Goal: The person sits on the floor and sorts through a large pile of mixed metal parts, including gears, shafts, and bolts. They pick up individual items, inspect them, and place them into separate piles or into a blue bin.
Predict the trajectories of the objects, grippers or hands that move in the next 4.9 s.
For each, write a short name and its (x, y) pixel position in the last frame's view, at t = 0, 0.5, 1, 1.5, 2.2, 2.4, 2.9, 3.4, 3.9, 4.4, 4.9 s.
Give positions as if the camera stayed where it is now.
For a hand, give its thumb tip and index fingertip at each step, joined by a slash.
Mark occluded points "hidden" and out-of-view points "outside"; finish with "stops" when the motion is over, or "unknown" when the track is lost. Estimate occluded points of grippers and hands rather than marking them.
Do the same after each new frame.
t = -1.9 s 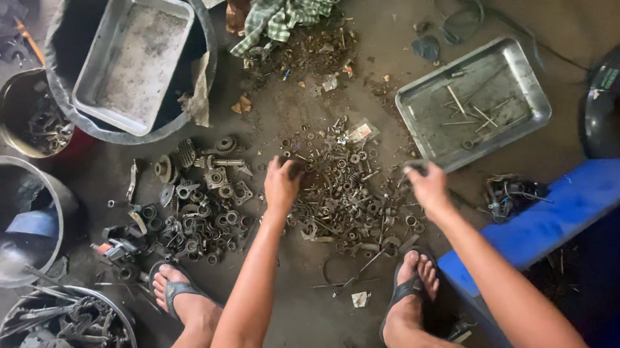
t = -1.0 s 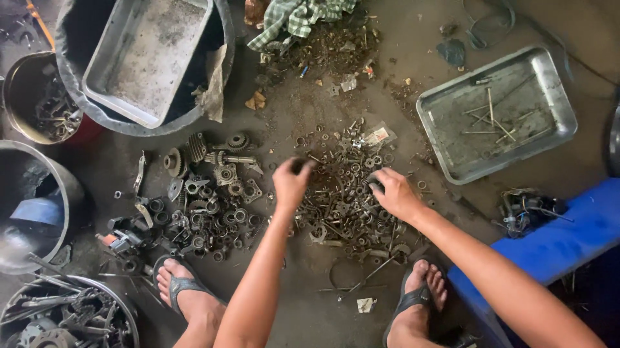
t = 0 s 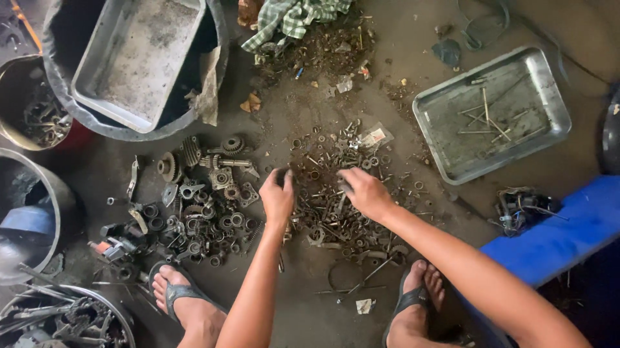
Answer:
small metal washer: hidden hidden (434, 165) (501, 137) stops
left hand: (292, 175)/(290, 172) (379, 208)/(381, 190) (335, 171)/(341, 157) (353, 236)/(356, 217) (327, 172)/(325, 159) (334, 198)/(337, 182) (318, 202)/(326, 190) (309, 174)/(311, 166) (289, 183)/(286, 173) (338, 209)/(338, 200) (353, 208)/(360, 202)
right hand: (344, 187)/(340, 176) (399, 180)/(395, 186) (427, 167)/(439, 158) (373, 230)/(366, 215) (386, 192)/(388, 184) (380, 224)/(386, 199) (377, 228)/(381, 208) (433, 195)/(438, 187) (396, 234)/(404, 216) (410, 230)/(411, 221) (387, 245)/(394, 221)

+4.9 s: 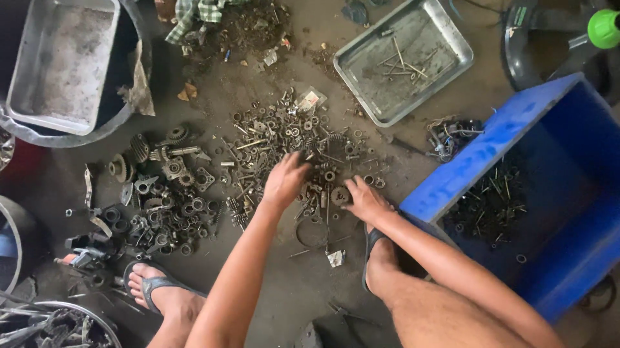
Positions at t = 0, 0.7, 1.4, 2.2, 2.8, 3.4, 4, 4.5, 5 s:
flat silver toothed gear: (339, 196) (327, 192) (316, 189) (312, 189) (315, 192) (316, 192) (154, 205) (154, 215) (154, 215)
left hand: (301, 177)/(306, 171) (312, 194)/(315, 190) (301, 195)/(307, 189) (299, 196)/(302, 190) (302, 204)/(291, 166) (298, 200)/(295, 174) (158, 204)/(160, 203) (243, 179)/(239, 176) (299, 194)/(293, 183)
right hand: (345, 208)/(346, 185) (335, 195)/(337, 187) (331, 187)/(329, 184) (331, 189)/(324, 188) (328, 199)/(328, 179) (331, 201)/(334, 176) (337, 193)/(334, 179) (350, 194)/(349, 186) (341, 210)/(335, 199)

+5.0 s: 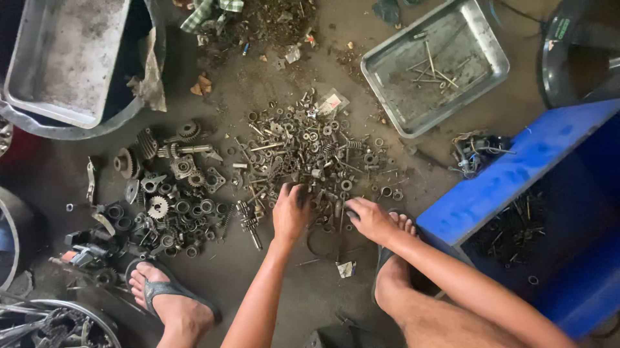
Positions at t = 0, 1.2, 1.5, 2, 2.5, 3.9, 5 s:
left hand: (309, 199)/(304, 187) (335, 222)/(336, 203) (337, 220)/(336, 202) (336, 217)/(336, 203) (337, 217)/(337, 202) (262, 175)/(259, 177) (314, 210)/(312, 195)
right hand: (350, 217)/(345, 205) (331, 210)/(331, 207) (332, 210)/(332, 206) (334, 208)/(333, 205) (335, 208)/(334, 205) (347, 195)/(340, 184) (350, 196)/(343, 182)

